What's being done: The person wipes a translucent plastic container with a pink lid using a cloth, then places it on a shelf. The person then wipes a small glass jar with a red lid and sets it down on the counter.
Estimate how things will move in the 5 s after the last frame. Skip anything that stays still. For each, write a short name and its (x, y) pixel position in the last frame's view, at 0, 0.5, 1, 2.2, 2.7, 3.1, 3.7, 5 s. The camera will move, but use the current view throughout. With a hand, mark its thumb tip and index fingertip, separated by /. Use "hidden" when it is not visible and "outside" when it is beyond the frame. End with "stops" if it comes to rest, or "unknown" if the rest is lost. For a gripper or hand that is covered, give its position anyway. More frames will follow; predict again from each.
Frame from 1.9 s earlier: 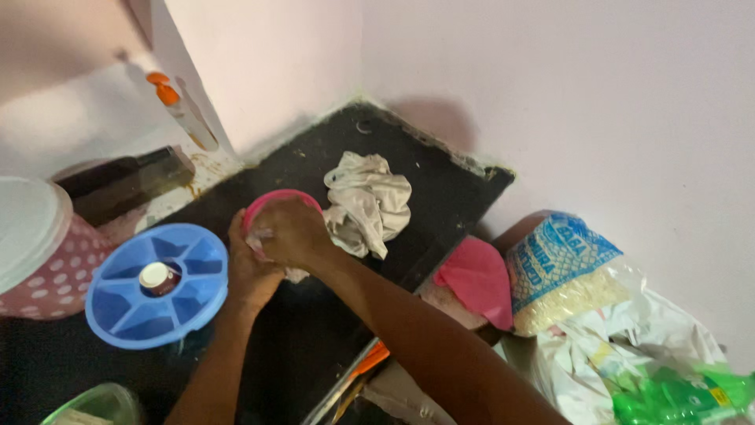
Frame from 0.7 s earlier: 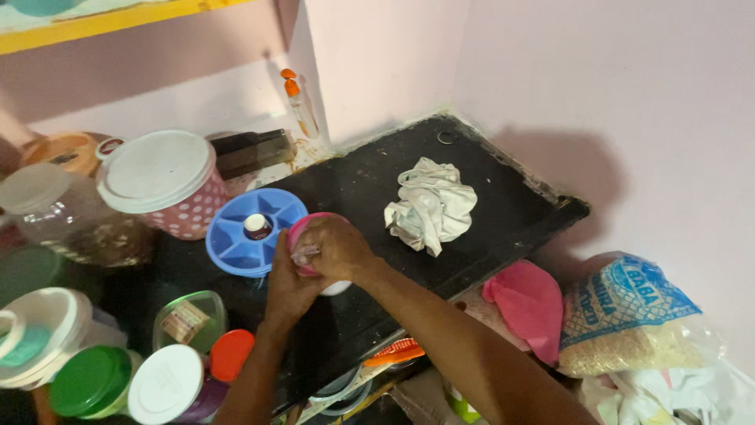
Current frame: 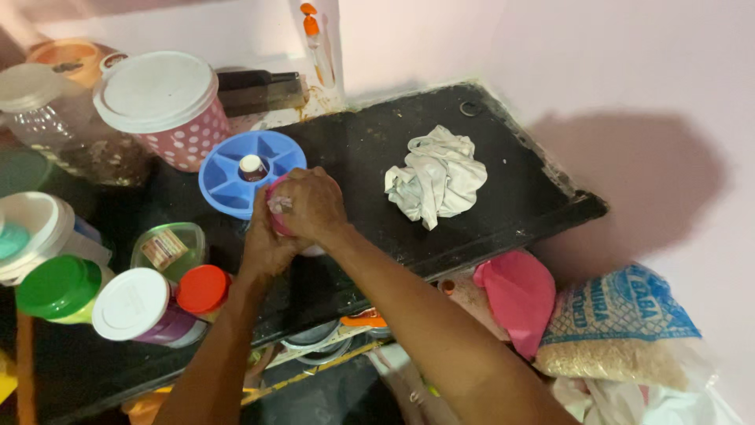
translucent plastic container with pink lid: (301, 213) (298, 204) (282, 214) (316, 215) (301, 234) (290, 196) (288, 153) (329, 180)
small grey-purple rag: (281, 205) (281, 214) (270, 220) (305, 228) (327, 213) (316, 153) (238, 99) (333, 96)
left hand: (318, 233)/(270, 179) (311, 236)/(261, 187) (291, 227)/(248, 195) (338, 252)/(290, 195) (327, 268)/(278, 199) (333, 236)/(259, 126) (320, 189)/(247, 54) (350, 215)/(318, 108)
right hand: (279, 210)/(276, 197) (282, 221)/(276, 217) (272, 221)/(273, 218) (306, 226)/(299, 216) (316, 213)/(323, 196) (292, 143)/(307, 131) (245, 110)/(232, 88) (320, 89)/(311, 63)

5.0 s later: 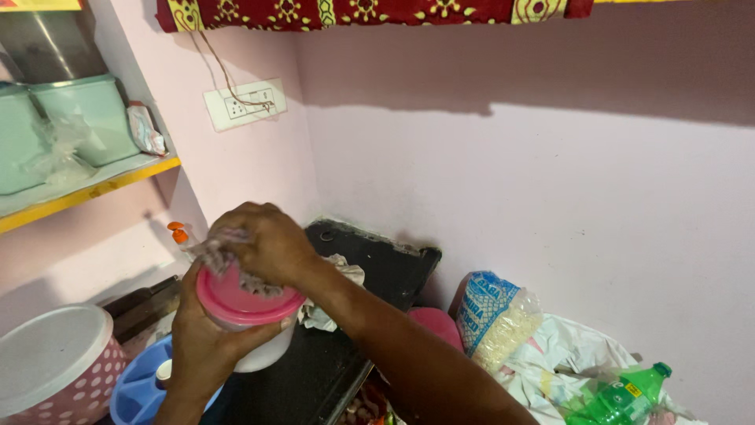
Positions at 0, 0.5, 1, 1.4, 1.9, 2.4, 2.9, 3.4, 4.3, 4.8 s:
translucent plastic container with pink lid: (252, 309) (232, 272) (207, 251) (204, 230) (195, 237) (223, 227) (233, 209) (222, 213) (226, 218) (234, 209)
small grey-purple rag: (234, 257) (273, 227) (227, 190) (245, 176) (241, 186) (282, 192) (284, 178) (271, 173) (299, 199) (296, 191)
left hand: (279, 323)/(224, 270) (236, 260)/(171, 224) (186, 218)/(147, 208) (172, 204)/(132, 191) (171, 208)/(133, 178) (197, 202)/(148, 159) (233, 187)/(218, 162) (200, 193)/(189, 164) (178, 201)/(173, 156) (215, 200)/(195, 157)
right hand: (224, 257)/(212, 246) (276, 201)/(268, 186) (223, 224)/(214, 193) (238, 167)/(233, 154) (240, 176)/(239, 152) (283, 159)/(282, 143) (275, 169)/(289, 134) (271, 155)/(276, 130) (277, 156)/(266, 145) (294, 168)/(302, 143)

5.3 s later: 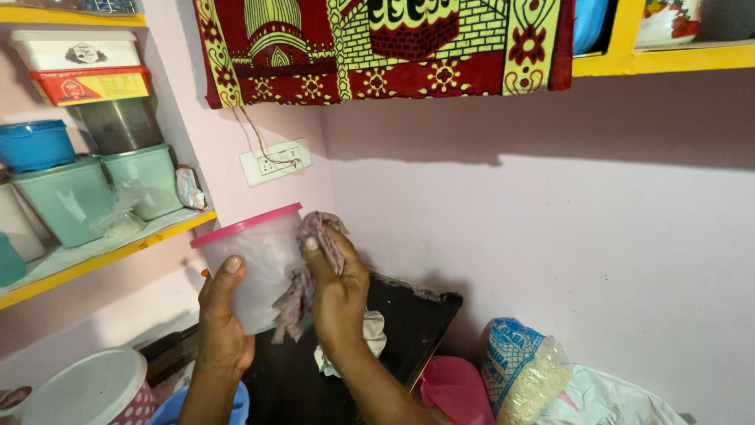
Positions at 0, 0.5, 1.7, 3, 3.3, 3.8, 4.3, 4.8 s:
translucent plastic container with pink lid: (257, 269) (267, 274) (270, 290) (258, 271) (276, 299) (283, 321) (280, 327) (297, 327)
small grey-purple rag: (307, 262) (328, 241) (337, 270) (335, 302) (372, 267) (283, 304) (290, 307) (336, 343)
left hand: (236, 263)/(243, 239) (233, 268)/(243, 239) (253, 286)/(238, 227) (285, 291)/(186, 251) (312, 331)/(219, 270) (315, 354)/(253, 291) (308, 354)/(245, 282) (327, 364)/(270, 274)
right hand: (316, 235)/(312, 219) (323, 227)/(323, 211) (328, 222)/(316, 211) (343, 270)/(322, 262) (368, 249)/(357, 236) (309, 315)/(298, 308) (279, 326)/(273, 298) (285, 299)/(275, 292)

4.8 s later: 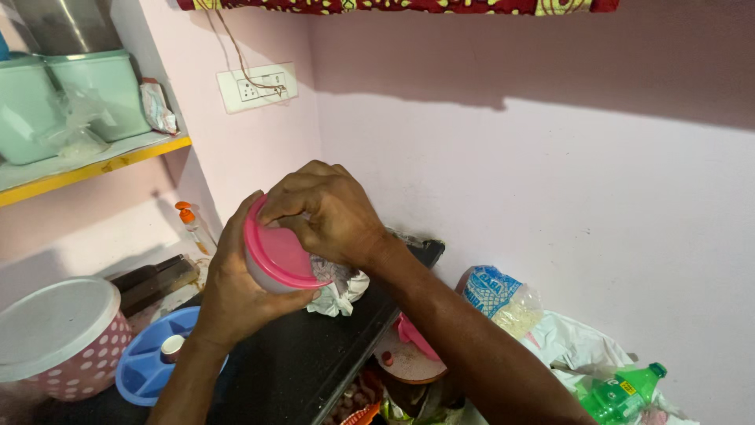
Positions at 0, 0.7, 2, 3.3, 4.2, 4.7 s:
translucent plastic container with pink lid: (285, 251) (294, 265) (269, 260) (267, 259) (235, 279) (265, 291)
small grey-purple rag: (328, 269) (303, 237) (291, 252) (289, 255) (306, 316) (290, 303)
off-white cloth: (337, 294) (337, 294) (337, 294) (337, 294) (337, 294) (323, 254)
left hand: (317, 291)/(256, 194) (324, 290)/(279, 205) (293, 270)/(250, 199) (300, 270)/(245, 204) (263, 282)/(172, 268) (293, 302)/(218, 282)
right hand: (273, 221)/(262, 212) (269, 217)/(248, 206) (241, 234)/(232, 214) (240, 234)/(230, 208) (328, 284)/(314, 286) (312, 280)/(332, 249)

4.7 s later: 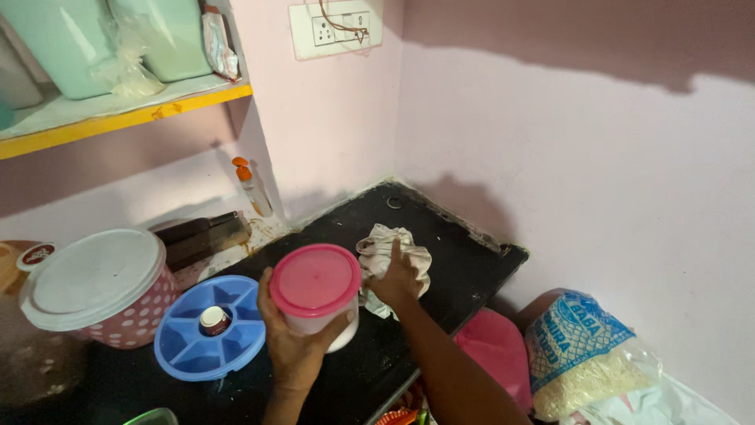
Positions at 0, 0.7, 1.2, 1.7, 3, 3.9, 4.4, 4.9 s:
translucent plastic container with pink lid: (317, 295) hidden hidden (341, 307) (348, 304) (336, 318) (340, 322) (345, 324)
small grey-purple rag: (347, 302) (334, 277) stops
off-white cloth: (393, 264) (381, 363) (363, 365) (364, 376) (435, 369) (423, 356) (423, 345) (420, 344)
left hand: (347, 317)/(267, 273) (353, 352)/(315, 311) (341, 342)/(329, 319) (346, 343)/(333, 311) (345, 335)/(349, 292) (347, 348)/(344, 288) (355, 346)/(349, 287) (365, 346)/(326, 260)
right hand: (369, 274)/(397, 243) (332, 312)/(330, 291) (334, 330)/(324, 317) (351, 321)/(348, 309) (360, 334)/(360, 314) (366, 308)/(356, 300) (356, 298)/(350, 289) (341, 310)/(342, 299)

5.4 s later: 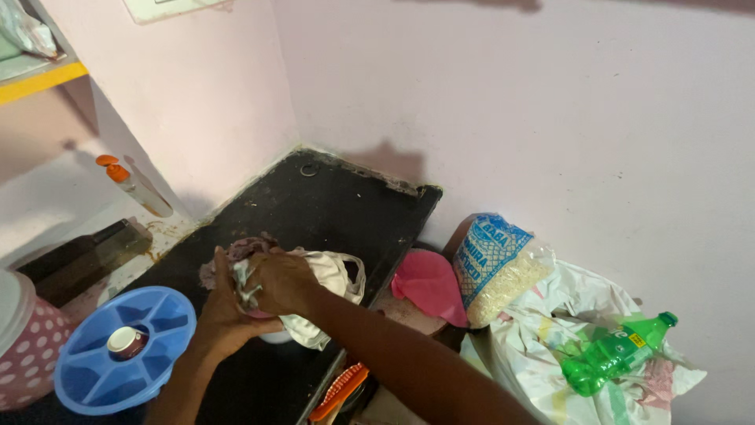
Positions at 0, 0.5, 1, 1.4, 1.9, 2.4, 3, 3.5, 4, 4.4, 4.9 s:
translucent plastic container with pink lid: (264, 313) (261, 323) (252, 300) (259, 297) (259, 297) (277, 296) (279, 305) (274, 286) (279, 305) (278, 298) (275, 290)
off-white cloth: (309, 293) (299, 297) (299, 302) (300, 263) (210, 282) (245, 302) (252, 298) (255, 278) (261, 289) (252, 287) (251, 286)
left hand: (286, 324)/(214, 250) (278, 326)/(202, 254) (277, 324)/(200, 256) (265, 282)/(219, 241) (211, 251)/(193, 244) (254, 274)/(220, 263) (259, 279)/(228, 257) (247, 272)/(223, 257) (259, 302)/(234, 285) (263, 304)/(240, 278) (253, 276)/(228, 263)
right hand: (260, 305)/(253, 297) (256, 306)/(245, 301) (262, 315)/(252, 308) (280, 200)/(280, 195) (294, 241)/(291, 245) (286, 272)/(282, 272) (284, 281)/(282, 284) (277, 262)/(275, 264) (283, 277)/(281, 285) (281, 279)/(288, 283) (278, 273)/(286, 275)

